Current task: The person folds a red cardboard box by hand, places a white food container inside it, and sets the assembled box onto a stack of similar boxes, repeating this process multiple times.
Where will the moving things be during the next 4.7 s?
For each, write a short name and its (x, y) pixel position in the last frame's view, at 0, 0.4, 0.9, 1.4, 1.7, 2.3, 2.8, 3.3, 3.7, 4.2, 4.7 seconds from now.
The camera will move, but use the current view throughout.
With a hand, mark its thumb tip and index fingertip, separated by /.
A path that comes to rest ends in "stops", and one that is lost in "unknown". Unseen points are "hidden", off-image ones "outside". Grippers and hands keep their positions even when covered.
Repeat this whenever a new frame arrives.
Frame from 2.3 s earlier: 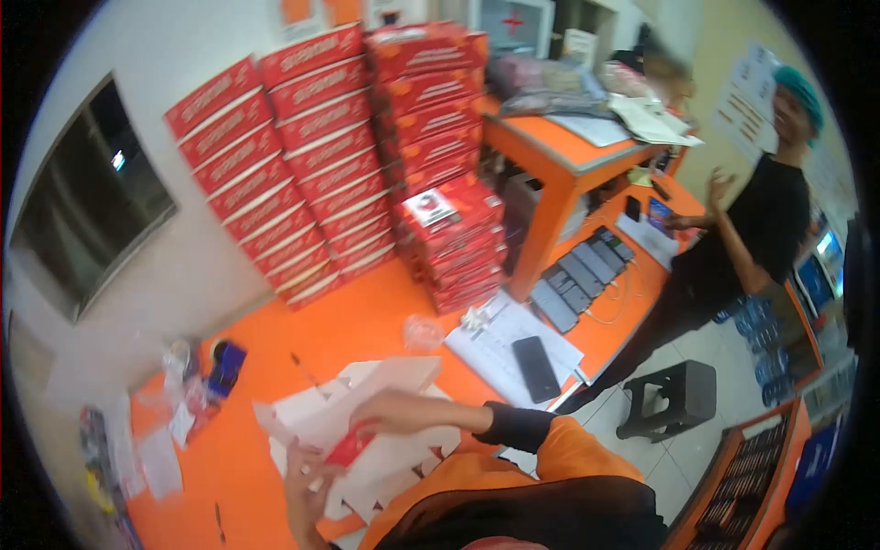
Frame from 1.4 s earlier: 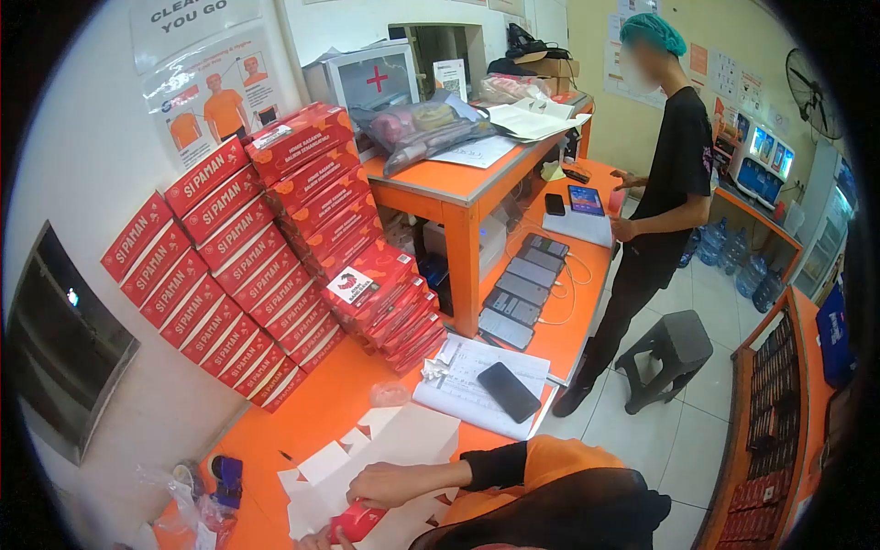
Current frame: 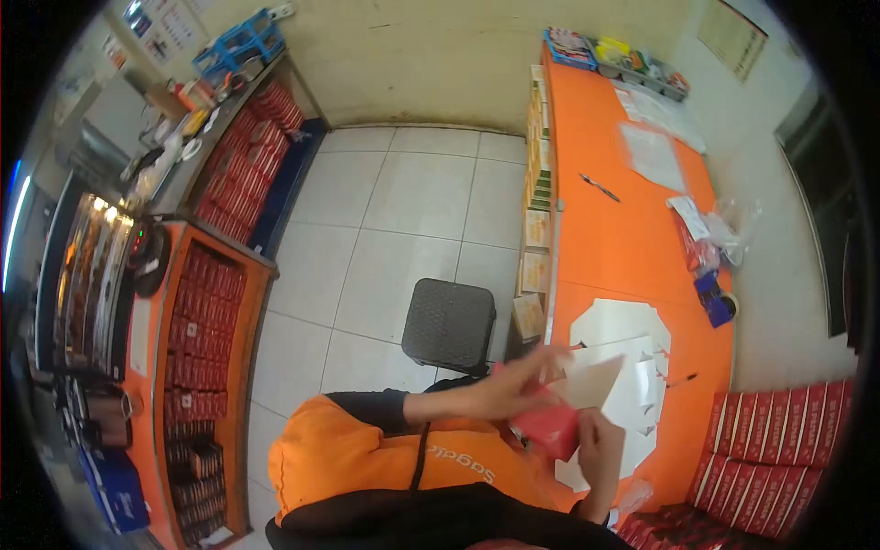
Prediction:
red and cream cardboard food box: (557, 412) (557, 354) (497, 424) (527, 411) (602, 399) (651, 426) (617, 415) (622, 421) stops
left hand: (551, 400)/(564, 376) (475, 349)/(493, 340) (503, 423)/(494, 423) (560, 401)/(574, 378) (600, 383)/(606, 368) (653, 373)/(652, 375) (604, 375)/(625, 373) (607, 395)/(639, 378) (613, 392)/(644, 379) (598, 398)/(638, 386) (592, 394)/(624, 397)
right hand: (585, 417)/(582, 420) (631, 410)/(622, 387) (530, 428)/(548, 425) (571, 416)/(566, 419) (634, 435)/(627, 447) (601, 408)/(617, 402) (614, 452)/(633, 453) (605, 450)/(637, 458) (602, 457)/(630, 460) (595, 457)/(631, 458) (591, 456)/(610, 455)

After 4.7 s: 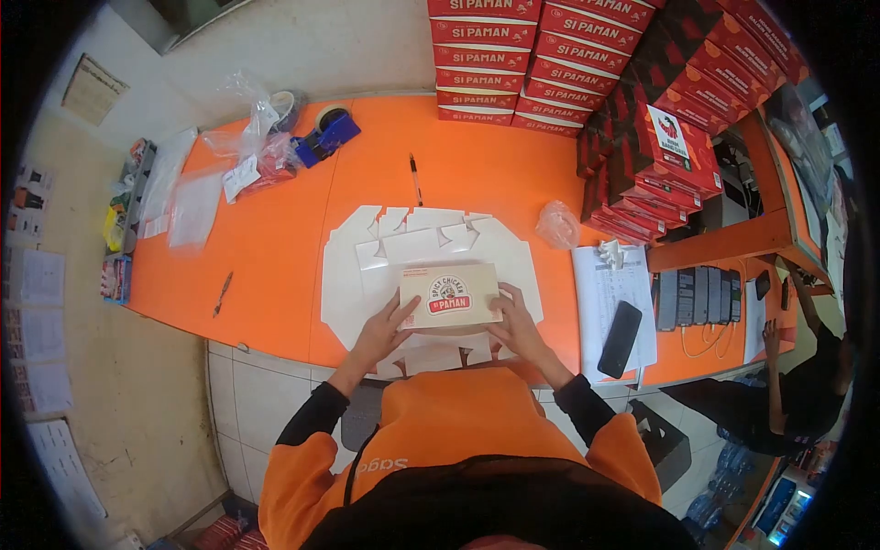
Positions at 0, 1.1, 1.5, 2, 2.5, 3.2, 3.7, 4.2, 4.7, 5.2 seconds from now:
red and cream cardboard food box: (450, 297) (547, 149) stops
red and cream cardboard food box: (413, 254) (422, 287) (422, 289) (410, 312) (435, 318) (465, 371) (464, 367) (488, 330) (448, 262) (450, 371)
left hand: (415, 336)/(418, 298) (435, 366)/(453, 334) (434, 368)/(447, 339) (421, 340)/(415, 338) (401, 308)/(404, 305) (448, 372)/(454, 344) (427, 337)/(430, 318) (448, 324)/(451, 328) (335, 282)/(333, 250) (403, 357)/(411, 350)
right hand: (489, 327)/(490, 304) (542, 158)/(544, 169) (488, 294)/(470, 289) (444, 393)/(436, 395) (427, 377)/(417, 358) (487, 371)/(497, 353) (508, 371)/(507, 373) (524, 348)/(526, 355) (578, 279)/(556, 296) (471, 355)/(457, 313)

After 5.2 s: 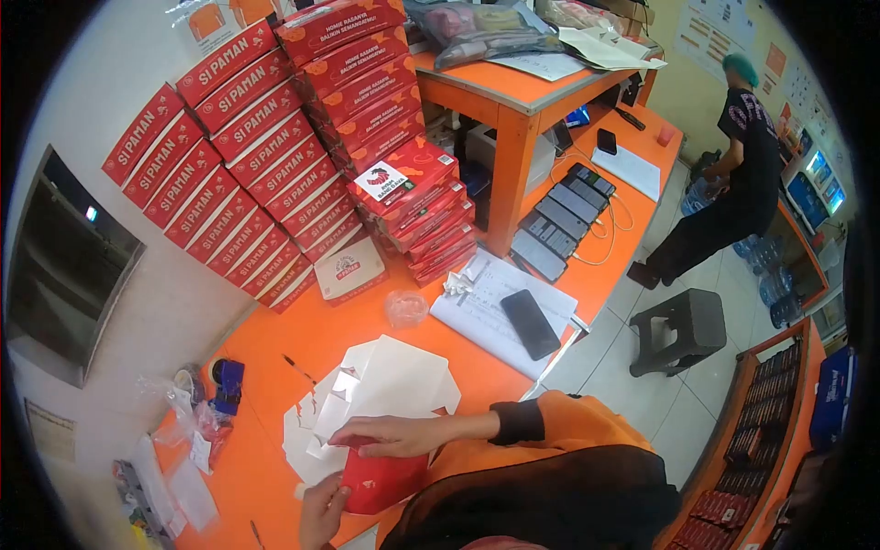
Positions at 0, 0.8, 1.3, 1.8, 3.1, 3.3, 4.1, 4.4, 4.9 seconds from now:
red and cream cardboard food box: (382, 474) (372, 484) (335, 459) (336, 410) (365, 421) (365, 419) (302, 303) (327, 254) (338, 250)
left hand: (344, 489)/(350, 481) (369, 476)/(381, 480) (327, 463)/(315, 454) (348, 440)/(336, 432) (383, 462)/(347, 440) (383, 460)/(357, 438) (315, 338)/(296, 330) (334, 287)/(318, 278) (334, 288)/(317, 274)
right hand: (362, 459)/(334, 442) (376, 472)/(367, 462) (363, 432)/(365, 433) (369, 445)/(371, 438) (416, 422)/(392, 391) (415, 414)/(397, 392) (384, 297)/(381, 289) (379, 270)/(369, 273) (383, 253)/(376, 259)

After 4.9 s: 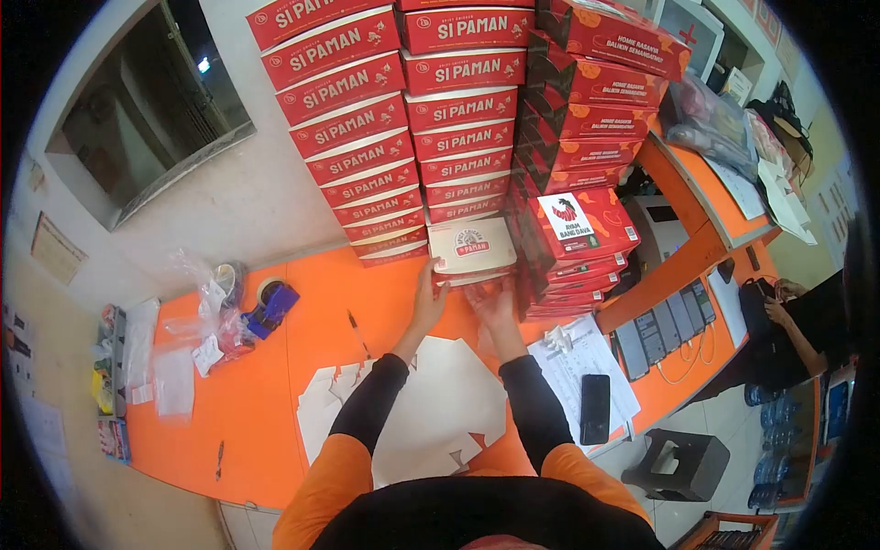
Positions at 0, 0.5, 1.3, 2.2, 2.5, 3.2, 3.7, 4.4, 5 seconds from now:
flat red and white box blank: (426, 410) (426, 410) (426, 410) (426, 410) (418, 414) (410, 426) (410, 437) (636, 452) (557, 547)
left hand: (446, 282)/(435, 259) (454, 297)/(432, 269) (458, 299)/(433, 268) (450, 301)/(426, 277) (444, 479)/(441, 446) (404, 453)/(403, 455) (353, 450)/(340, 442) (596, 500)/(603, 495) (539, 494)/(543, 487)
right hand: (509, 273)/(495, 272) (508, 285)/(498, 279) (519, 273)/(509, 268) (507, 275)/(492, 274) (467, 365)/(456, 367) (532, 473)/(514, 458) (586, 538)/(573, 523) (541, 517)/(538, 517) (519, 501)/(518, 501)

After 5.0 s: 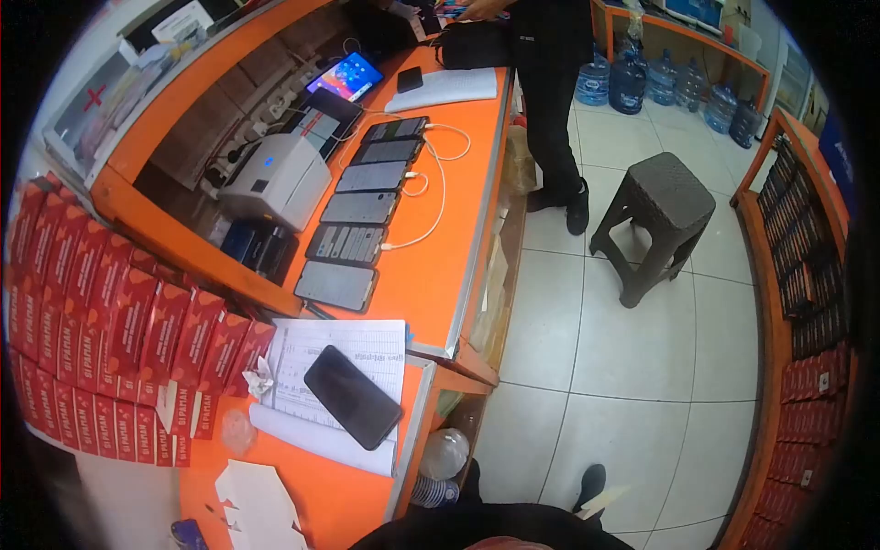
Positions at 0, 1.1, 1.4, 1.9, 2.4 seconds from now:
flat red and white box blank: (600, 503) (502, 519) (526, 548) outside outside
left hand: (453, 513)/(453, 499) (482, 537)/(484, 529) outside outside outside
right hand: (526, 485)/(532, 480) (518, 538)/(524, 528) outside outside unknown

